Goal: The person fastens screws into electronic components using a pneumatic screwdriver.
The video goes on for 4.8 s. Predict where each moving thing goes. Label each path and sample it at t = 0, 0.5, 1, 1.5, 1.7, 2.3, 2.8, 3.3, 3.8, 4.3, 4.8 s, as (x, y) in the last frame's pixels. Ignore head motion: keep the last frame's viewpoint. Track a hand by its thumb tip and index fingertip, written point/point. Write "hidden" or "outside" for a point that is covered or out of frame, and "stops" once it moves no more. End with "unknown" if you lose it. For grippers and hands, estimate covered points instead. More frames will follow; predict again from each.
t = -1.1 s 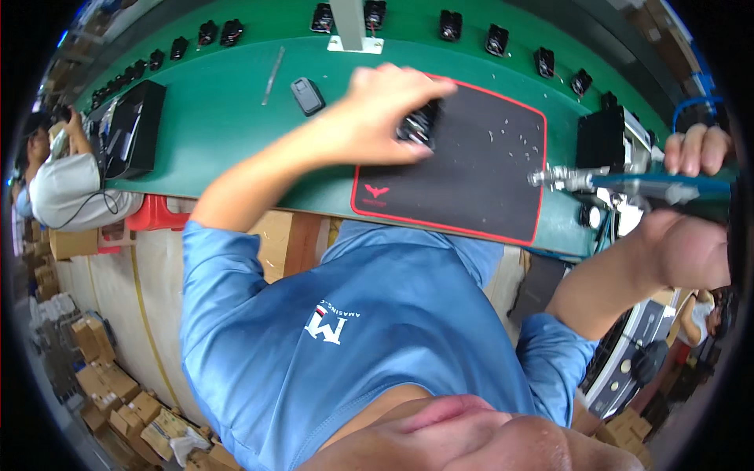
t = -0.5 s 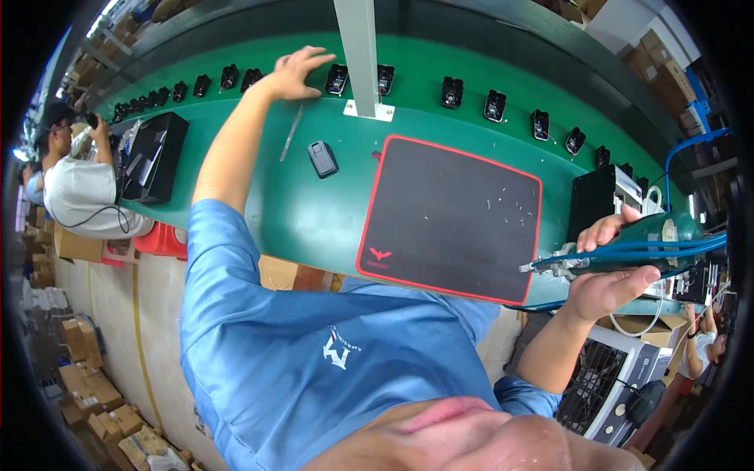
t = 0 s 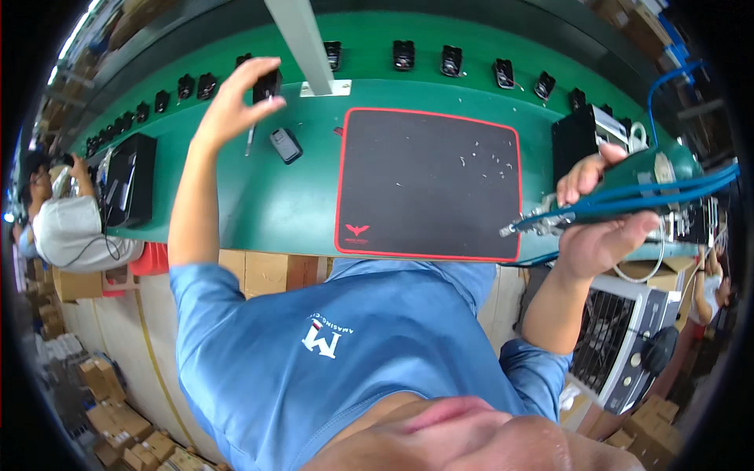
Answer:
green pneumatic screwdriver: (630, 188) (572, 166) (564, 173) (565, 172) (565, 170) (574, 167) (552, 154) (641, 193) (627, 181) (625, 183) (600, 154)
black plastic electronic housing: (267, 86) (442, 205) (444, 207) (443, 206) (444, 205) (442, 208) (444, 209) (393, 183) (252, 66) (238, 74) (238, 74)
black plastic electronic housing: (332, 55) (332, 55) (332, 55) (332, 55) (332, 55) (332, 55) (332, 55) (332, 55) (332, 55) (286, 64) (429, 182)
left hand: (285, 102)/(283, 62) (447, 237)/(458, 188) (454, 234)/(468, 191) (455, 233)/(467, 190) (455, 232)/(467, 190) (452, 233)/(460, 191) (456, 236)/(463, 187) (408, 205)/(432, 151) (267, 78)/(273, 41) (301, 76)/(298, 41) (431, 207)/(448, 150)
right hand: (664, 229)/(599, 137) (688, 203)/(577, 75) (656, 237)/(551, 107) (659, 241)/(555, 105) (660, 239)/(555, 108) (707, 221)/(569, 72) (636, 218)/(527, 99) unknown

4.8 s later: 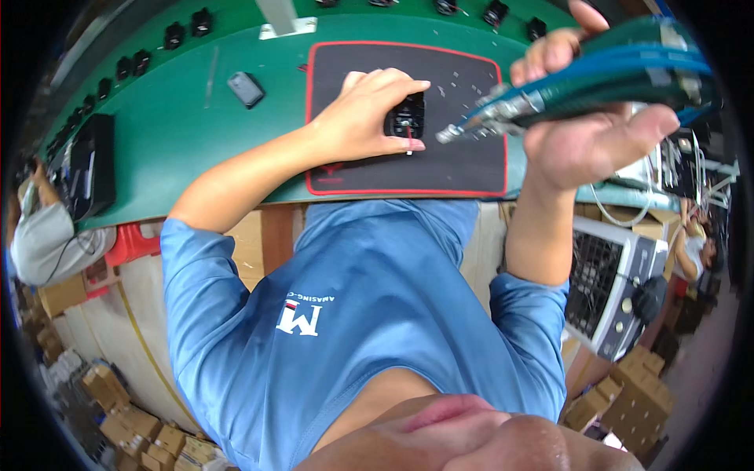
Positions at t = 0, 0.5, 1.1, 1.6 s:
green pneumatic screwdriver: (595, 80) (560, 83) (550, 75) (534, 72)
black plastic electronic housing: (406, 115) (424, 138) (418, 135) (425, 141)
left hand: (408, 144)/(424, 84) (433, 166)/(445, 113) stops
right hand: (681, 145)/(574, 16) (652, 134)/(540, 25) (645, 121)/(540, 23) (641, 113)/(523, 10)

